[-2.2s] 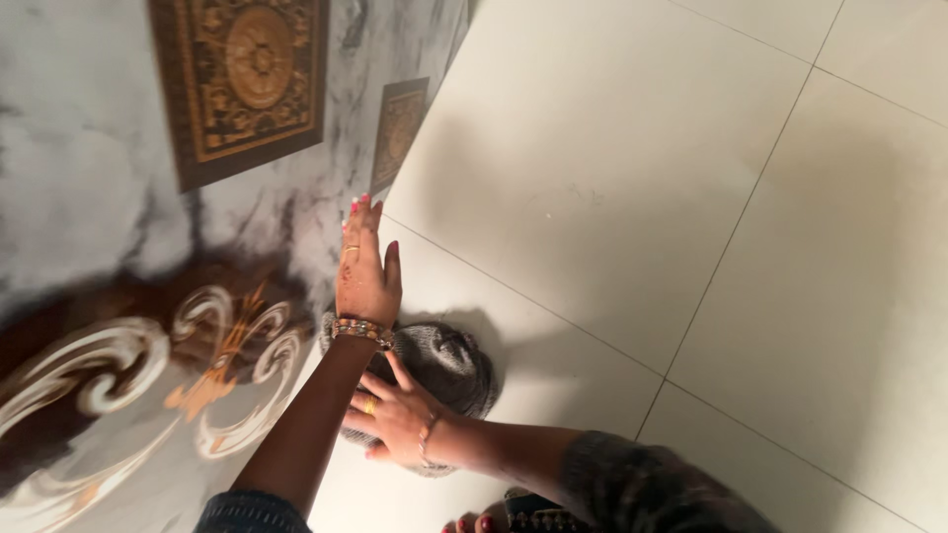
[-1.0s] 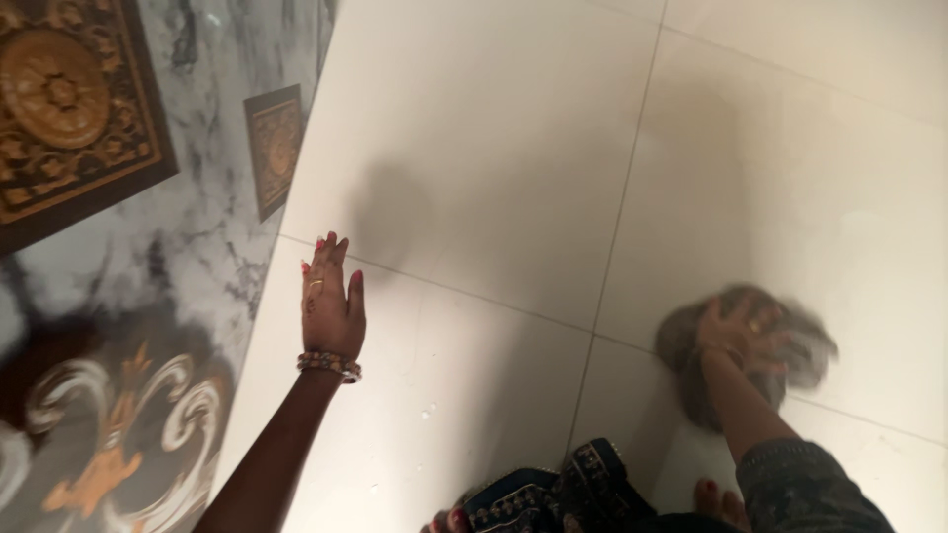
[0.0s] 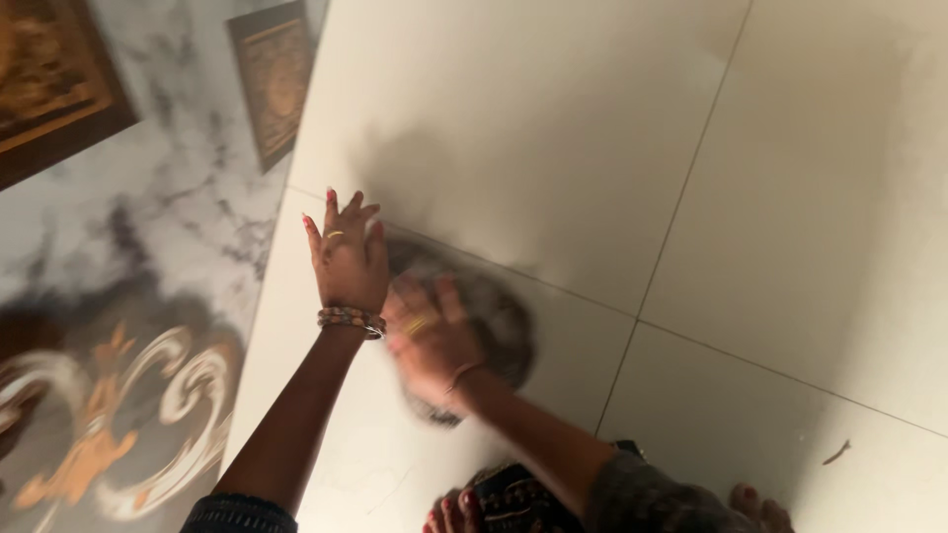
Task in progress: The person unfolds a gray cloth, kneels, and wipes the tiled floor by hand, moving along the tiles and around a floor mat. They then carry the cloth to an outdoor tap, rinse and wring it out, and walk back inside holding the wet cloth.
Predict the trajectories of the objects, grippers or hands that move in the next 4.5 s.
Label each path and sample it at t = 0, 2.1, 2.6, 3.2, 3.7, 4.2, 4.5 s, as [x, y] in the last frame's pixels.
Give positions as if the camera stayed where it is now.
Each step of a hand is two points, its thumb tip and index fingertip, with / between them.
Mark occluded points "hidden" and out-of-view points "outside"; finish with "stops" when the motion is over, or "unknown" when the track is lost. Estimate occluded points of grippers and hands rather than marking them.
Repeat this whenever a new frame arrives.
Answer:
gray cloth: [456, 326] [783, 354] [335, 294] [764, 172] outside outside [924, 440]
left hand: [377, 227]/[377, 208] outside [351, 158]/[390, 153] [655, 297]/[666, 258] [664, 336]/[680, 290] [669, 333]/[690, 291] [681, 325]/[701, 288]
right hand: [399, 344]/[391, 320] [727, 293]/[789, 281] [276, 376]/[256, 319] [720, 148]/[745, 111] outside outside [857, 399]/[902, 367]

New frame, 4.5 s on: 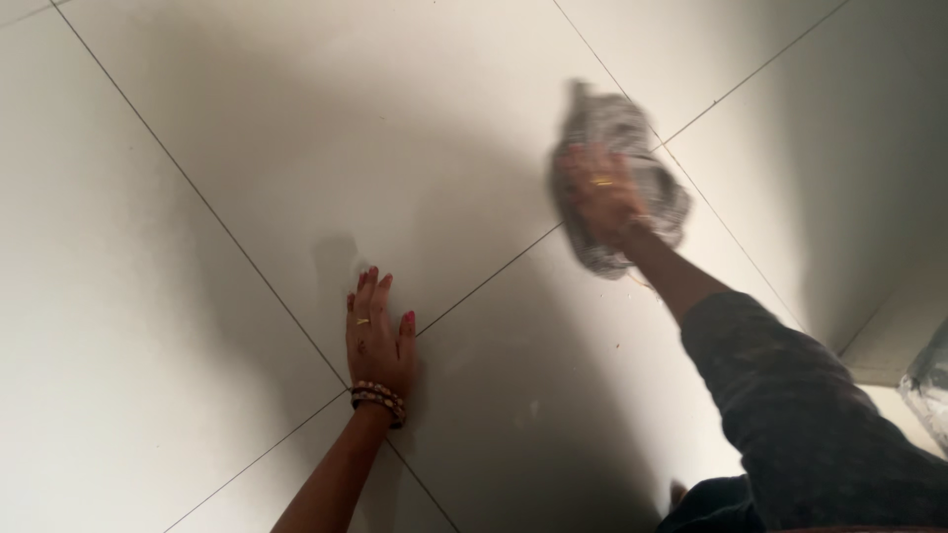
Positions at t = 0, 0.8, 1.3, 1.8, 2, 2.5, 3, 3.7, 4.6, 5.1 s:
gray cloth: [618, 181] outside [351, 420] [298, 162] [395, 48] [671, 117] [394, 95] [301, 511] [310, 146] outside
left hand: [405, 312]/[386, 275] [193, 435]/[137, 393] [155, 449]/[102, 420] [374, 312]/[337, 273] [397, 311]/[367, 269] [399, 325]/[368, 283] [395, 313]/[366, 272] [189, 395]/[121, 381] [258, 486]/[201, 473] outside
right hand: [570, 197]/[563, 154] [358, 503]/[320, 520] [342, 493]/[293, 450] [273, 188]/[253, 142] [365, 54]/[363, 10] [661, 90]/[693, 76] [359, 134]/[355, 73] outside/[296, 528] [273, 191]/[267, 125] outside

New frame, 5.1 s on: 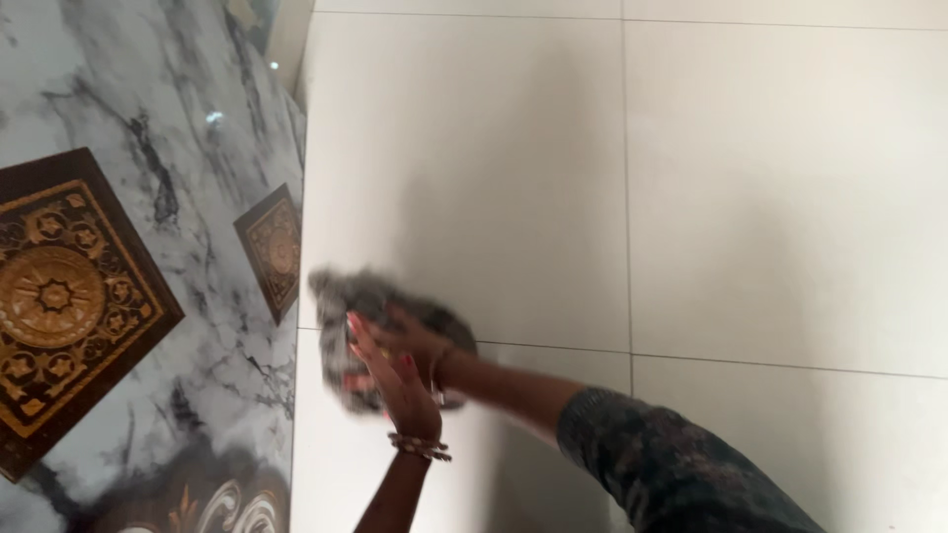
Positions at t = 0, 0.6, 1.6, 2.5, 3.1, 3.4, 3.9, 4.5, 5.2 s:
gray cloth: [388, 338] [692, 274] outside [539, 480] outside outside outside outside [435, 386]
left hand: [407, 354]/[365, 321] [674, 417]/[685, 371] [794, 466]/[860, 509] [790, 325]/[817, 308] [796, 452]/[771, 438] [790, 496]/[762, 472] outside outside outside
right hand: [383, 409]/[346, 370] [660, 297]/[673, 259] outside [496, 504]/[489, 473] [926, 460]/outside outside outside outside [405, 442]/[382, 395]

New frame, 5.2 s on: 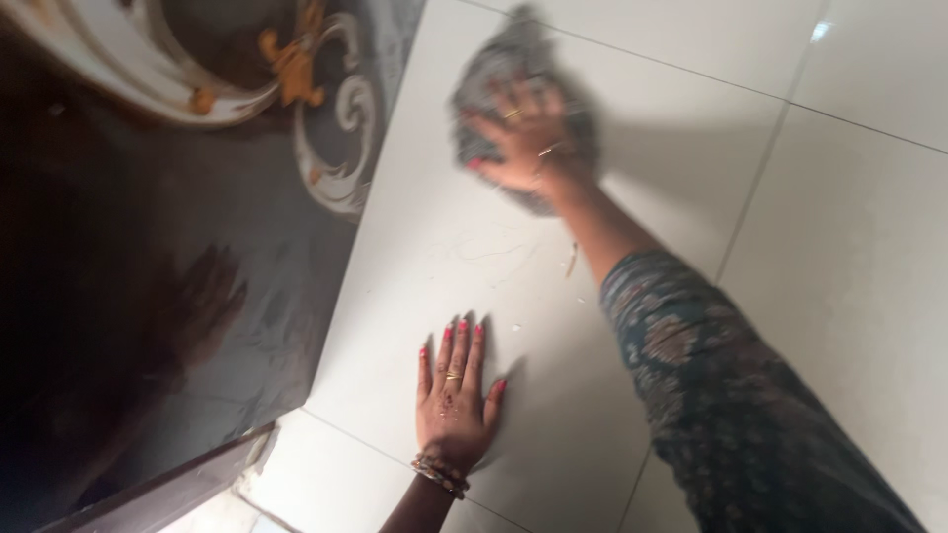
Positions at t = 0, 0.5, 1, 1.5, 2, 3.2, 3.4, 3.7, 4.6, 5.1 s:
gray cloth: [524, 118] [358, 456] [441, 250] [772, 254] [915, 515] [389, 481] [352, 466] [411, 457] outside outside
left hand: [497, 381]/[471, 328] [331, 382]/[252, 369] [401, 334]/[317, 294] [459, 332]/[389, 252] [351, 456]/[343, 395] [340, 460]/[315, 405] [360, 468]/[337, 409] [358, 488]/[338, 435] outside/[530, 502] [421, 521]/[417, 462]
right hand: [476, 167]/[467, 112] [339, 525]/[301, 499] [415, 274]/[403, 234] [741, 248]/[787, 214] [857, 463]/[919, 454] [334, 528]/[331, 476] [300, 521]/[281, 483] [344, 481]/[346, 427] outside outside

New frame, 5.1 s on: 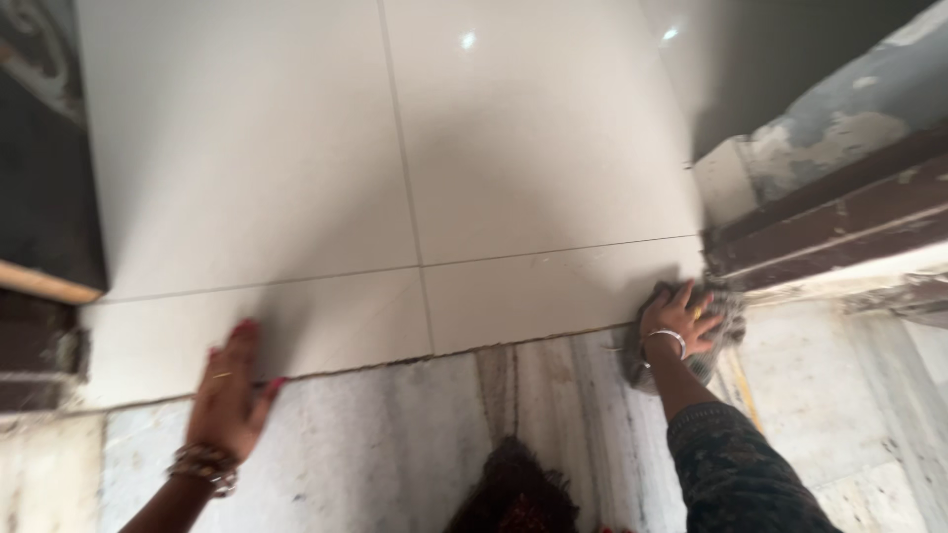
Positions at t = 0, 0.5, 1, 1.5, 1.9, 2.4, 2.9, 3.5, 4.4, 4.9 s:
gray cloth: [684, 333] [465, 253] [247, 382] [636, 303] [602, 308] [181, 405] [589, 348] [264, 314] [501, 175] [727, 422]
left hand: [276, 382]/[244, 329] [216, 437]/[178, 389] [149, 410]/[99, 373] [175, 466]/[143, 406] [224, 469]/[190, 407] [139, 429]/[89, 379] [111, 425]/[60, 383] [73, 464]/[24, 427] [354, 401]/[331, 343] [370, 413]/[350, 352]
right hand: [661, 288]/[689, 273] [431, 263]/[417, 229] [237, 391]/[220, 346] [630, 303]/[645, 278] [572, 301]/[590, 266] [118, 463]/[97, 406] [572, 347]/[594, 316] [222, 361]/[206, 314] [493, 179]/[500, 149] [714, 399]/[752, 396]

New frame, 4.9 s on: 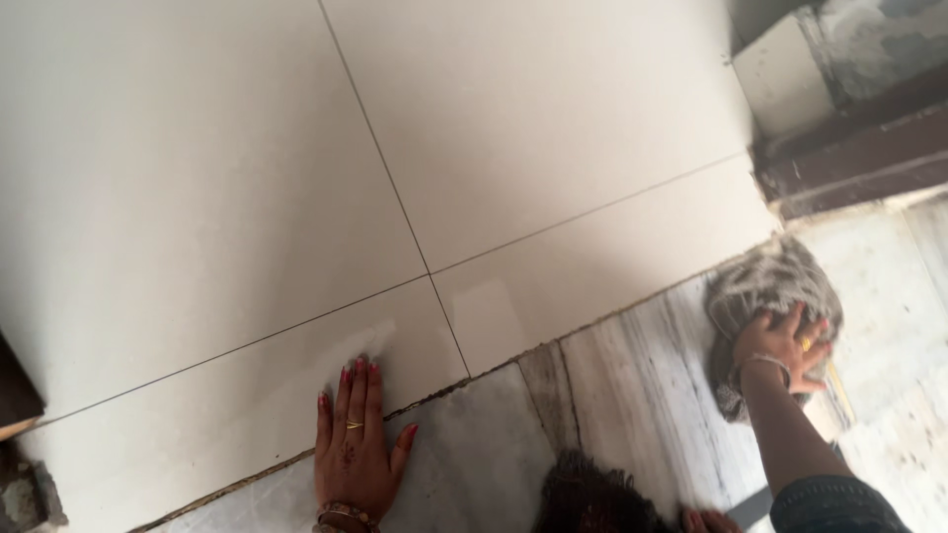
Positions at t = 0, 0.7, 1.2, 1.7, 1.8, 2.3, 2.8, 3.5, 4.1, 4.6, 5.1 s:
gray cloth: [770, 323] [347, 509] [718, 348] [717, 441] [612, 453] [595, 380] [515, 268] [409, 513] [675, 342] [535, 468] outside
left hand: [411, 423]/[369, 367] [354, 457]/[319, 395] [502, 421]/[494, 357] [446, 428]/[433, 367] [452, 423]/[440, 362] [383, 431]/[364, 378] outside/[152, 503] outside/[280, 522] outside outside outside
right hand: [756, 303]/[794, 290] outside [702, 364]/[729, 328] [659, 469]/[675, 421] [572, 503]/[583, 460] [581, 406]/[592, 368] [468, 309]/[471, 258] outside [645, 362]/[650, 321] [488, 503]/[470, 467] outside

